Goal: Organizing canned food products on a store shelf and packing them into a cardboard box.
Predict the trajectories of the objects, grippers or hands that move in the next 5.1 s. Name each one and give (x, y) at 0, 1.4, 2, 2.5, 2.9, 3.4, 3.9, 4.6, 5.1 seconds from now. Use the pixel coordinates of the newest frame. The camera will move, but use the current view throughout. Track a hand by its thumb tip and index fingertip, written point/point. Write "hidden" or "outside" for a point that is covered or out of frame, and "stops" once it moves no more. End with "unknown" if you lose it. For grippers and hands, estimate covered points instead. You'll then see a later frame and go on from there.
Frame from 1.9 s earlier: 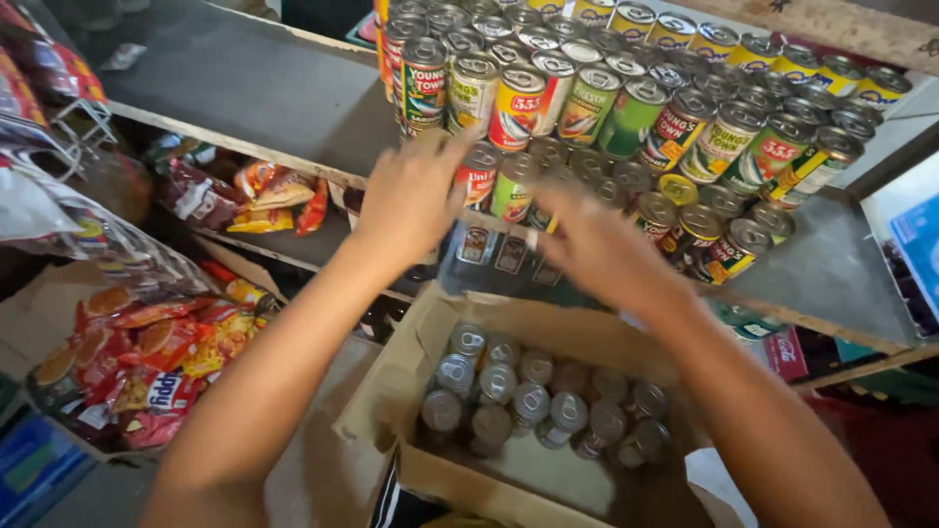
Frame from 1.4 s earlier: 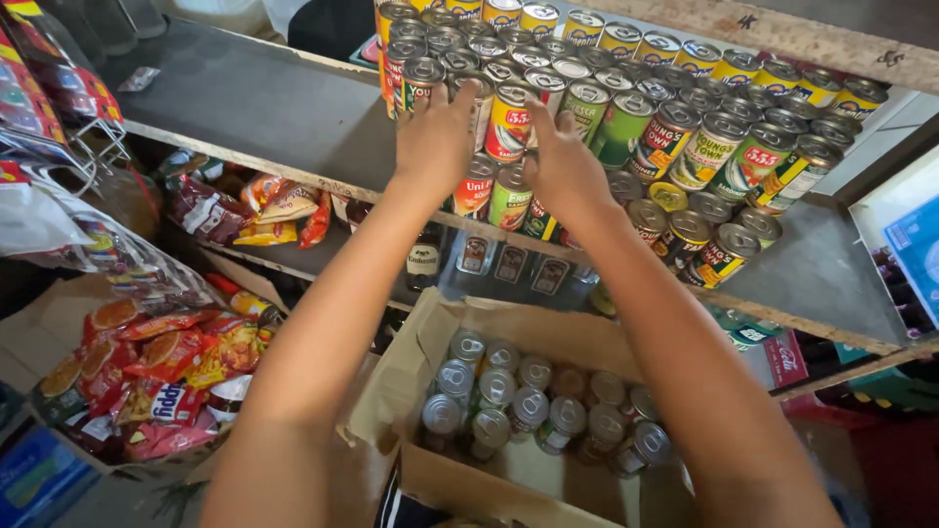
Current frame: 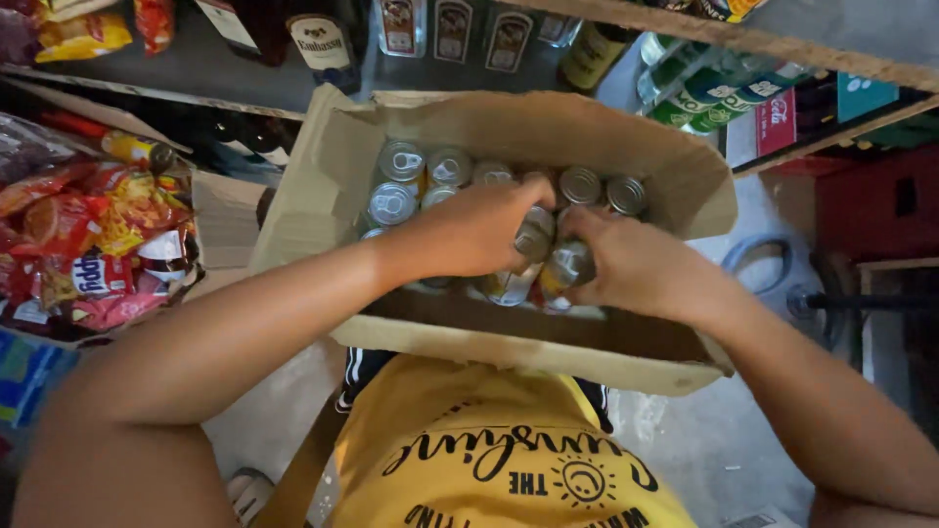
green Young's Town can: (521, 252) (472, 267) stops
pale yellow label can: (565, 270) (516, 270) stops
dark red and black label can: hidden outside outside outside (539, 97) (598, 280) (564, 277) stops
yellow and white label can: hidden hidden outside outside (610, 159) (644, 310) (608, 289) stops
left hand: (523, 260)/(544, 205) outside outside outside (543, 131)/(520, 17) (617, 285)/(638, 224) (566, 282)/(593, 263) outside outside
right hand: (569, 296)/(560, 231) outside outside outside (620, 189)/(651, 57) (670, 326)/(661, 249) (640, 307)/(628, 262) outside outside

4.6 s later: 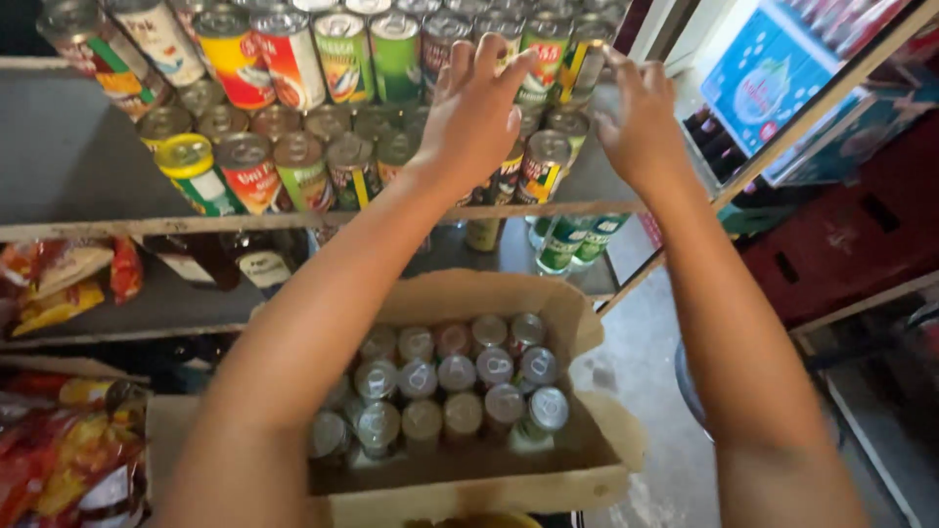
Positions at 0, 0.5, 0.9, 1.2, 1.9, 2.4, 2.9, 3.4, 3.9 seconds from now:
green 555 can: (541, 62) (539, 52) (586, 79) (582, 170) (495, 431) (493, 453) (469, 468) (486, 467) (486, 467)
dark green can with yellow stripe: (584, 62) (583, 69) (625, 90) (644, 169) (541, 425) (525, 436) (522, 446) (523, 447) (522, 467)
left hand: (512, 117)/(533, 62) (534, 87)/(561, 44) (556, 117)/(599, 63) (568, 205)/(561, 147) (492, 443)/(491, 382) (467, 463)/(496, 421) (450, 458)/(474, 427) (432, 503)/(455, 482) (433, 348)/(443, 340)
right hand: (600, 121)/(609, 52) (589, 101)/(609, 49) (607, 106)/(618, 83) (622, 207)/(639, 175) (532, 449)/(513, 388) (537, 458)/(508, 418) (541, 446)/(528, 430) (530, 451)/(522, 437) (523, 340)/(516, 323)

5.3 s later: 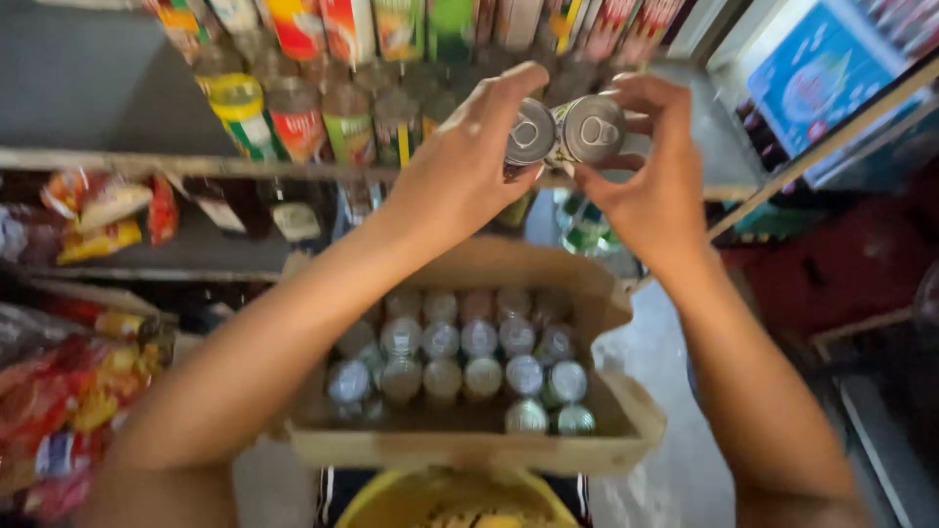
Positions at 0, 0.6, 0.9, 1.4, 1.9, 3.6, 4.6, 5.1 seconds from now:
dark red Young's Town can: (525, 135) (418, 376) (434, 389) (444, 406) (431, 426) stops
yellow-green Young's Town can: (590, 132) (468, 372) (477, 397) (481, 400) (475, 423) stops
light green Fresca can: hidden hidden hidden hidden hidden (388, 212) (339, 409) (334, 434)
bright green can: hidden hidden hidden hidden hidden (467, 221) (379, 418) (385, 430)
left hand: (534, 166)/(536, 73) (425, 403)/(429, 324) (423, 424)/(452, 362) (441, 408)/(471, 367) (440, 384)/(450, 359) (389, 255)/(339, 178) (337, 430)/(355, 386) (283, 147)/(280, 88)
right hand: (576, 164)/(629, 88) (478, 396)/(459, 335) (492, 422)/(466, 378) (504, 420)/(482, 367) (501, 411)/(483, 399) (468, 241)/(461, 177) (411, 420)/(377, 383) (403, 191)/(377, 145)

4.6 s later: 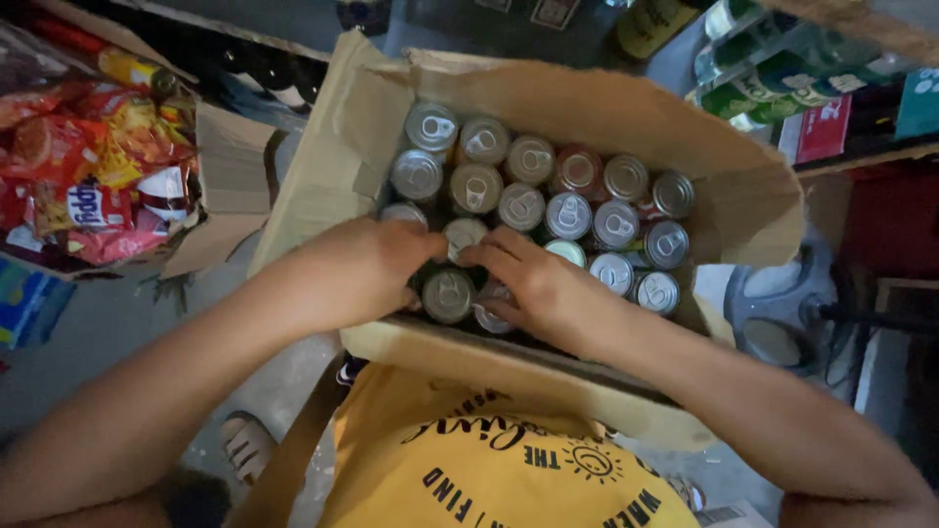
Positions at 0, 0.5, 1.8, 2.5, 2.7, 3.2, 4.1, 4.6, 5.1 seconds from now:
light green Fresca can: (403, 271) (379, 290) stops
red and yellow 555 can: hidden hidden (726, 113) (647, 193) (671, 173) (647, 178) stops
red and white 555 can: hidden hidden (745, 186) (693, 212) stops
maroon label can: hidden outside outside outside outside outside outside outside (608, 103)
maroon label can: hidden outside hidden hidden hidden outside outside outside (689, 119)
left hand: (406, 303)/(433, 258) outside (790, 157)/(858, 25) (667, 203)/(705, 169) (691, 191)/(728, 145) outside outside outside (612, 150)/(606, 91)
right hand: (492, 316)/(463, 264) outside (815, 198)/(889, 93) (730, 238)/(757, 184) (764, 194)/(798, 142) outside outside outside (669, 151)/(732, 51)

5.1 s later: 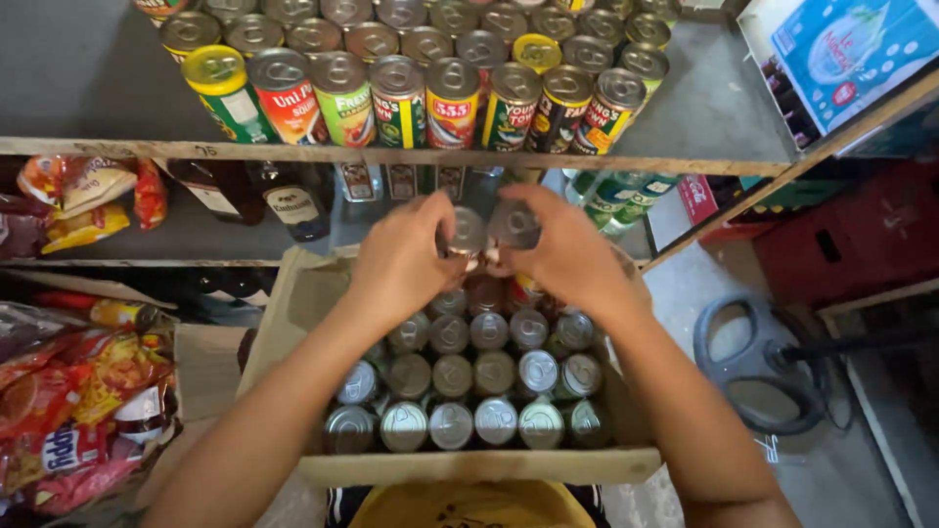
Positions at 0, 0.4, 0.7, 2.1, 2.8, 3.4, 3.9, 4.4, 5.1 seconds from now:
maroon label can: (462, 235) (447, 275) (444, 265) (434, 280) stops
maroon label can: (512, 230) (481, 279) (489, 266) (470, 279) stops
white label can: outside outside outside outside (395, 201) (345, 286) stops
brown can with yellow patch: outside outside outside outside (451, 212) (384, 279) stops
left hand: (464, 262)/(441, 231) (430, 282)/(447, 249) (445, 276)/(448, 231) (534, 5)/outside (406, 218)/(367, 145) (339, 303)/(339, 259) (379, 119)/(361, 62) outside (423, 14)/outside
right hand: (502, 253)/(509, 191) (493, 291)/(470, 234) (489, 261)/(485, 203) (572, 7)/outside (451, 210)/(469, 159) (399, 290)/(374, 244) (464, 54)/(477, 16) (482, 24)/outside (473, 34)/outside

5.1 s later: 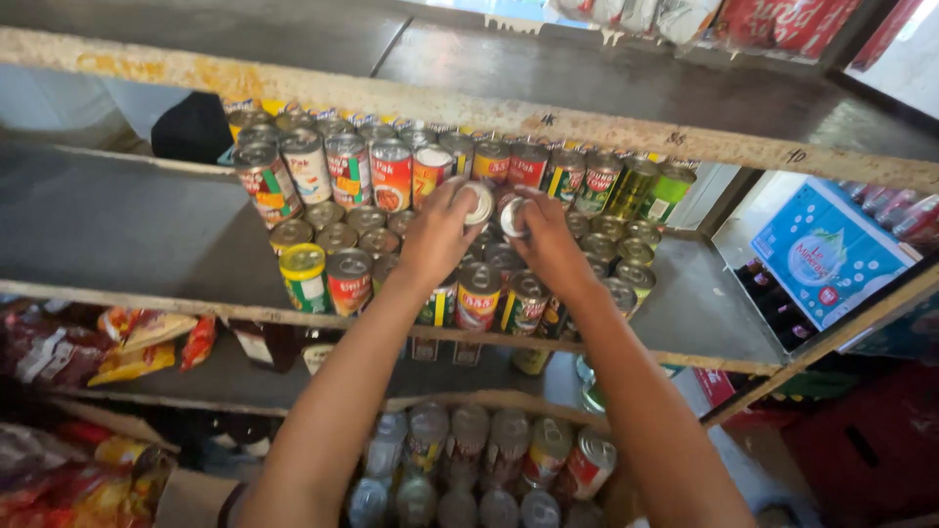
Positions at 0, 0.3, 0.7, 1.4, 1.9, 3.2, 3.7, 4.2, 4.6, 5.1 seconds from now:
yellow label can: (471, 204) (489, 216) (541, 393) (571, 484) (541, 493) stops
maroon and white label can: (515, 216) (529, 229) (588, 416) (609, 493) (588, 502) stops
red Uni-Pak can: (390, 176) (390, 176) (390, 176) (390, 176) (390, 176) (388, 197) (451, 394) (477, 486) (470, 499) (453, 489)
orange and white label can: (430, 173) (430, 173) (430, 173) (430, 173) (430, 173) (433, 199) (509, 390) (517, 485) (508, 490) (496, 496)
left hand: (480, 227)/(474, 196) (491, 241)/(490, 209) (550, 418)/(537, 370) (551, 485)/(582, 461) (450, 254)/(449, 220) (400, 221)/(391, 188) (470, 412)/(450, 351) (482, 508)/(489, 461) (479, 501)/(500, 463) (433, 370)/(430, 336)
right hand: (515, 241)/(521, 217) (527, 257)/(534, 232) (592, 447)/(577, 373) (622, 520)/(603, 460) (505, 313)/(507, 265) (435, 226)/(443, 204) (529, 418)/(508, 349) (527, 508)/(508, 444) (514, 507)/(515, 447) (469, 406)/(467, 351)

